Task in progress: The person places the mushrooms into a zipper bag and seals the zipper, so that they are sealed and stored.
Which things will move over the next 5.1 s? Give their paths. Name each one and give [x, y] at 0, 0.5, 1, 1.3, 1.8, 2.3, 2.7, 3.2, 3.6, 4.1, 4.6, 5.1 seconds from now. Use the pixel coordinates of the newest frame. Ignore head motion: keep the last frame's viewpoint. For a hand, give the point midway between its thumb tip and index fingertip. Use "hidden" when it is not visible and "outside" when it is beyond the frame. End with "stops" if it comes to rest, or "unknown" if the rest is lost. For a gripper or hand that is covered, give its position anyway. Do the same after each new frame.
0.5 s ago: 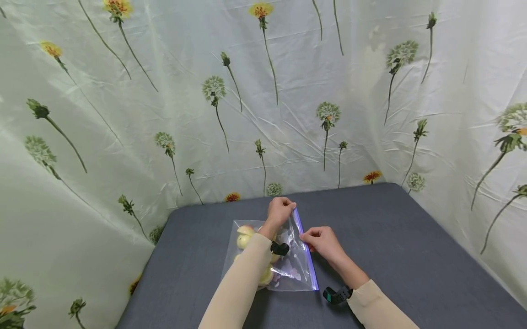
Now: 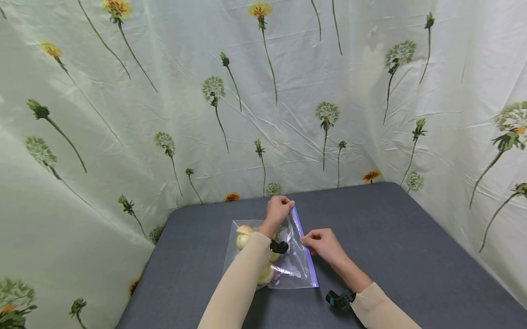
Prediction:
clear zipper bag of mushrooms: [272, 251] [272, 250] [273, 250] [273, 249] [274, 249] [273, 248] [273, 248] [276, 248] [283, 248] [295, 246] [301, 247] [302, 248]
left hand: [291, 205] [291, 204] [292, 203] [292, 203] [292, 202] [291, 201] [292, 201] [296, 201] [301, 199] [309, 197] [316, 200] [314, 211]
right hand: [300, 243] [302, 247] [304, 253] [305, 258] [308, 264] [310, 274] [311, 280] [316, 278] [326, 276] [341, 271] [348, 275] [351, 279]

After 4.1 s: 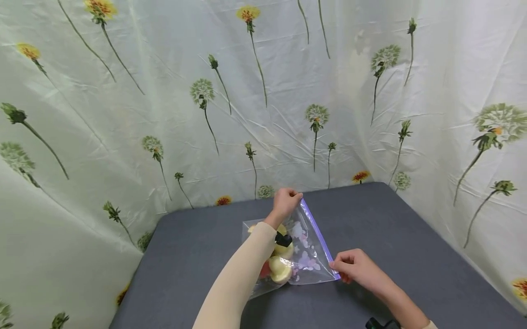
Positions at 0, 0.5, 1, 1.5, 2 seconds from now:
left hand: [300, 198] [308, 202] [305, 212] [298, 211] [291, 196]
right hand: [333, 272] [340, 275] [342, 279] [344, 281] [340, 271]

